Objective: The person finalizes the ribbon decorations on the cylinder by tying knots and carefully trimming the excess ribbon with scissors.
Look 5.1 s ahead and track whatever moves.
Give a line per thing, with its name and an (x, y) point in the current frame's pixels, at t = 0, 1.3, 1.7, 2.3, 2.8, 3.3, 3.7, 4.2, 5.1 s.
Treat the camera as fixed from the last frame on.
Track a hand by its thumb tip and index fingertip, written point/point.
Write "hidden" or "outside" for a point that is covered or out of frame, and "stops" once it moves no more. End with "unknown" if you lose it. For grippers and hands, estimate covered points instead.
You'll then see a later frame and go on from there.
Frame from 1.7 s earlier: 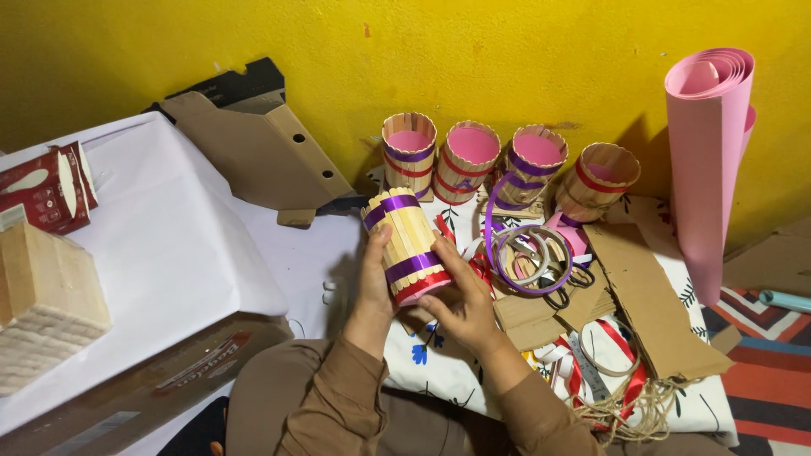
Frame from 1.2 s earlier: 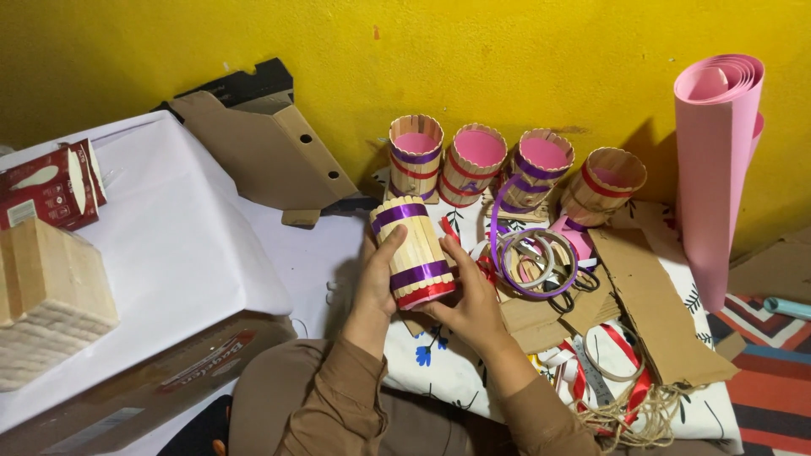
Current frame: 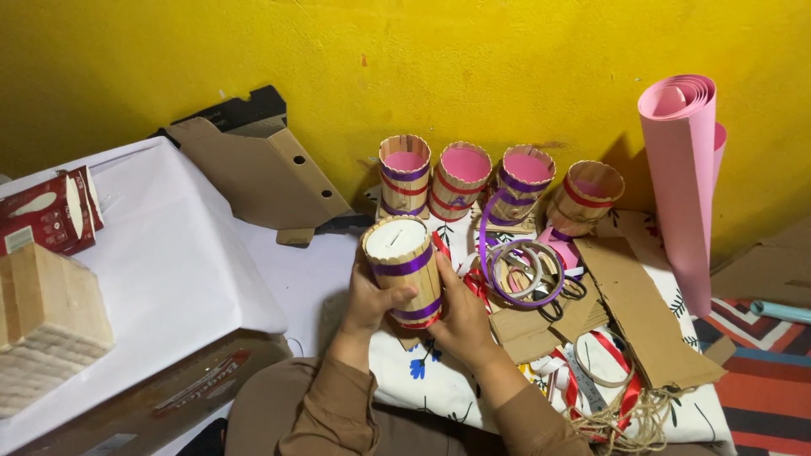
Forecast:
popsicle-stick coin bank with purple ribbons: (404, 271) (403, 272) (408, 272) (409, 257) (402, 248) (395, 233) (408, 236) (411, 245) (420, 245)
left hand: (423, 294)/(383, 222) (418, 285)/(440, 263) (432, 286)/(435, 256) (423, 273)/(379, 220) (403, 255)/(378, 225) (387, 239)/(373, 212) (393, 242)/(375, 210) (416, 261)/(389, 220) (426, 271)/(407, 222)
right hand: (416, 313)/(441, 256) (447, 285)/(463, 262) (449, 281)/(467, 252) (418, 308)/(443, 246) (433, 268)/(419, 252) (434, 250)/(416, 242) (425, 254)/(426, 238) (423, 258)/(428, 246) (424, 271)/(437, 234)

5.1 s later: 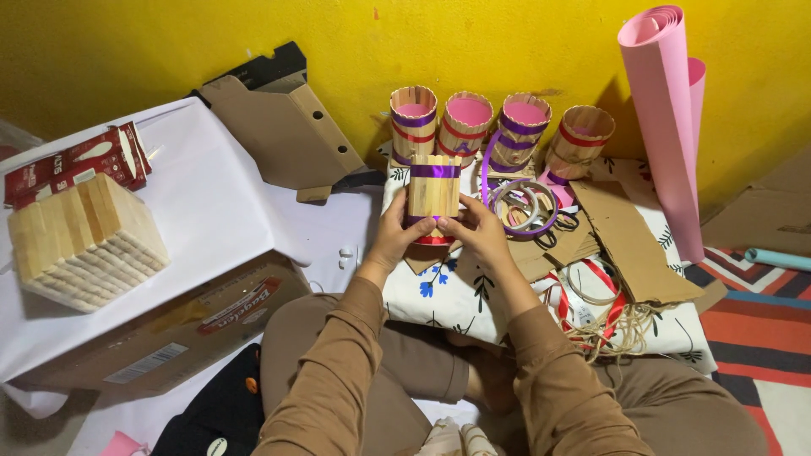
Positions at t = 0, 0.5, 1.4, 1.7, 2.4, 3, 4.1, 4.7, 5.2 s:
popsicle-stick coin bank with purple ribbons: (433, 199) (434, 197) (460, 187) (462, 185) (438, 198) (434, 191) (434, 191) (432, 197) (440, 217)
left hand: (440, 221)/(422, 179) (434, 208)/(419, 175) (448, 238)/(417, 191) (450, 241)/(418, 188) (394, 216)/(382, 175) (417, 224)/(384, 171) (426, 213)/(388, 173) (446, 227)/(411, 183) (451, 238)/(425, 194)
right hand: (438, 222)/(449, 191) (441, 221)/(460, 178) (446, 216)/(479, 182) (445, 214)/(482, 177) (420, 232)/(460, 175) (423, 243)/(473, 183) (543, 237)/(553, 218) (510, 240)/(514, 218) (453, 254)/(473, 184)

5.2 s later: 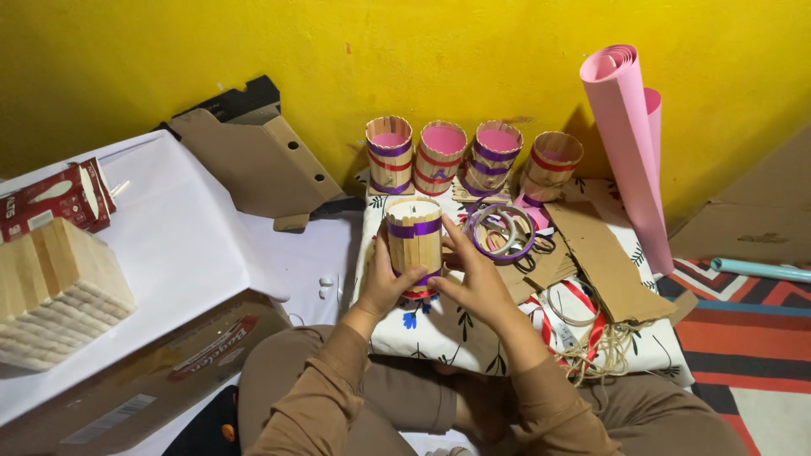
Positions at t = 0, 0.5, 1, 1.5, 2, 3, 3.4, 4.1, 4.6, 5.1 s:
popsicle-stick coin bank with purple ribbons: (414, 246) (408, 245) (417, 242) (412, 241) (413, 239) (427, 236) stops
tangled jute twine: (598, 353) (598, 353) (598, 353) (598, 353) (559, 355) (568, 344) (578, 345) (580, 336) (568, 346) (568, 346)
left hand: (427, 267)/(399, 221) (420, 262)/(396, 226) (407, 256)/(396, 213) (407, 253)/(392, 210) (386, 241)/(376, 248) (443, 281)/(428, 237) (421, 270)/(404, 228) (402, 251)/(392, 250) (426, 275)/(401, 240) (410, 264)/(399, 238)
right hand: (429, 282)/(446, 211) (422, 280)/(442, 214) (417, 257)/(438, 225) (466, 252)/(476, 236) (574, 260)/(591, 273) (528, 313)/(554, 323) (595, 293)/(584, 284) (584, 296)/(588, 301) (555, 260)/(558, 255) (512, 247)/(504, 243)

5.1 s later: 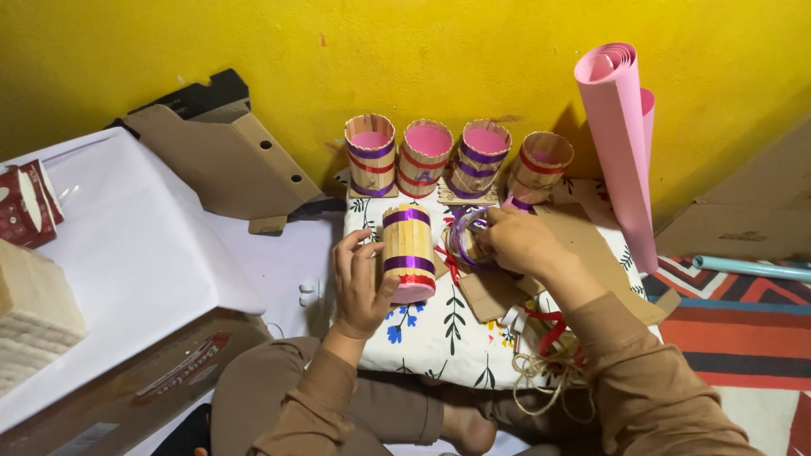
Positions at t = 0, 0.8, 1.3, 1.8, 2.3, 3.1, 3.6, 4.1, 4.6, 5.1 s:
white tape roll: (471, 237) (471, 237) (471, 242) (507, 206) (519, 261) (552, 308) (484, 227) (465, 218) (466, 223) (496, 225)
purple ribbon roll: (482, 237) (547, 228) (562, 233) stops
left hand: (394, 277)/(382, 247) (392, 273)/(381, 246) (398, 271)/(386, 246) (461, 252)/(457, 244) (491, 254)/(469, 270) (530, 301)/(532, 307) (420, 230)/(436, 228) (419, 234)/(429, 224) (415, 229)/(403, 223) (413, 226)/(381, 219)
right hand: (499, 252)/(491, 247) (531, 247)/(538, 235) (489, 245)/(494, 234) (530, 201)/(521, 204) (477, 279)/(485, 260) (565, 315)/(564, 260) (505, 217)/(490, 219) (491, 219)/(479, 219) (486, 225)/(476, 222) (508, 222)/(504, 220)

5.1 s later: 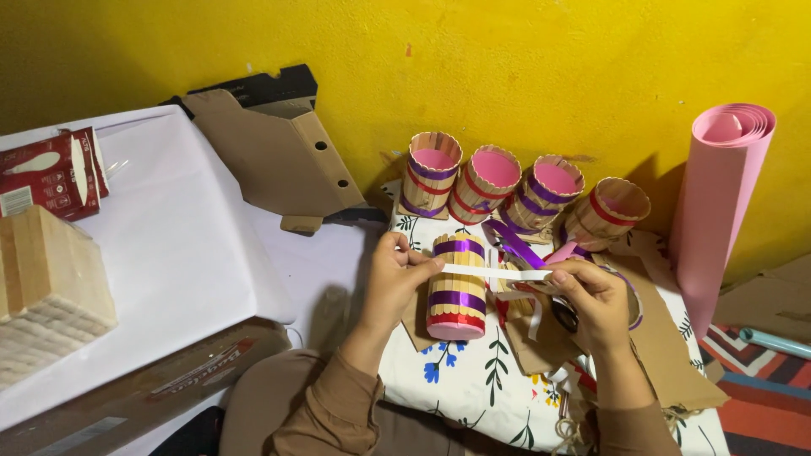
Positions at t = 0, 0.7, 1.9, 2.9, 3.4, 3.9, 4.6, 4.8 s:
popsicle-stick coin bank with purple ribbons: (457, 286) (457, 286) (457, 286) (466, 290) (468, 275) (462, 276) (491, 295) (503, 300)
white tape roll: (537, 279) (537, 283) (527, 286) (543, 284) (549, 282) (556, 289) stops
left hand: (442, 261)/(408, 246) (437, 260)/(401, 246) (434, 267)/(405, 255) (484, 287)/(418, 247) (471, 286)/(417, 243) (469, 297)/(449, 267) (463, 325)/(465, 262) (466, 335)/(469, 260)
right hand: (549, 274)/(543, 270) (541, 277)/(536, 277) (528, 278)/(525, 280) (530, 277)/(528, 273) (539, 278)/(537, 269) (535, 291)/(534, 280) (538, 296)/(535, 286) (541, 298)/(538, 289)

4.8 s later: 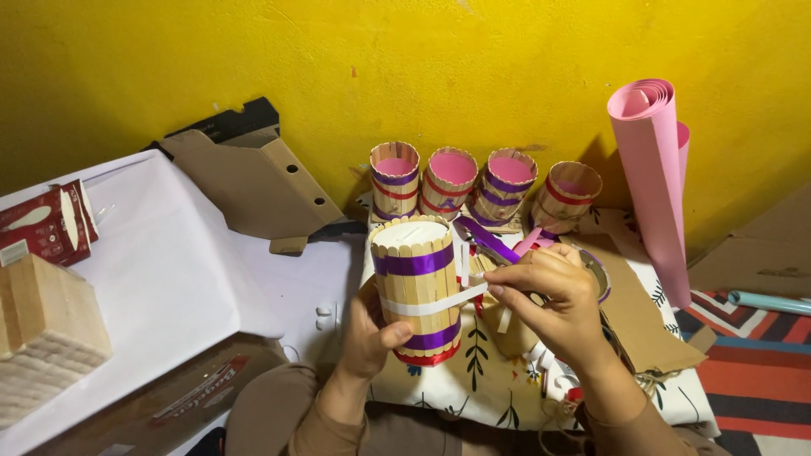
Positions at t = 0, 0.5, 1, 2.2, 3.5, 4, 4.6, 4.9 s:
popsicle-stick coin bank with purple ribbons: (417, 290) (401, 313) (406, 325) (419, 304) (389, 314) (385, 330) (387, 339) (397, 321)
white tape roll: (502, 281) (485, 285) (483, 291) (487, 288) (499, 284) (488, 280) hidden hidden
left hand: (414, 328)/(421, 262) (396, 358)/(393, 275) (395, 376)/(396, 283) (437, 341)/(417, 274) (399, 352)/(395, 285) (380, 384)/(379, 302) (382, 393)/(373, 308) (395, 370)/(379, 279)
right hand: (491, 288)/(487, 280) (464, 303)/(465, 304) (453, 317)/(458, 319) (454, 318)/(463, 327) (488, 299)/(480, 301) (454, 306)/(463, 309) (437, 313)/(445, 316) (444, 326)/(453, 323)

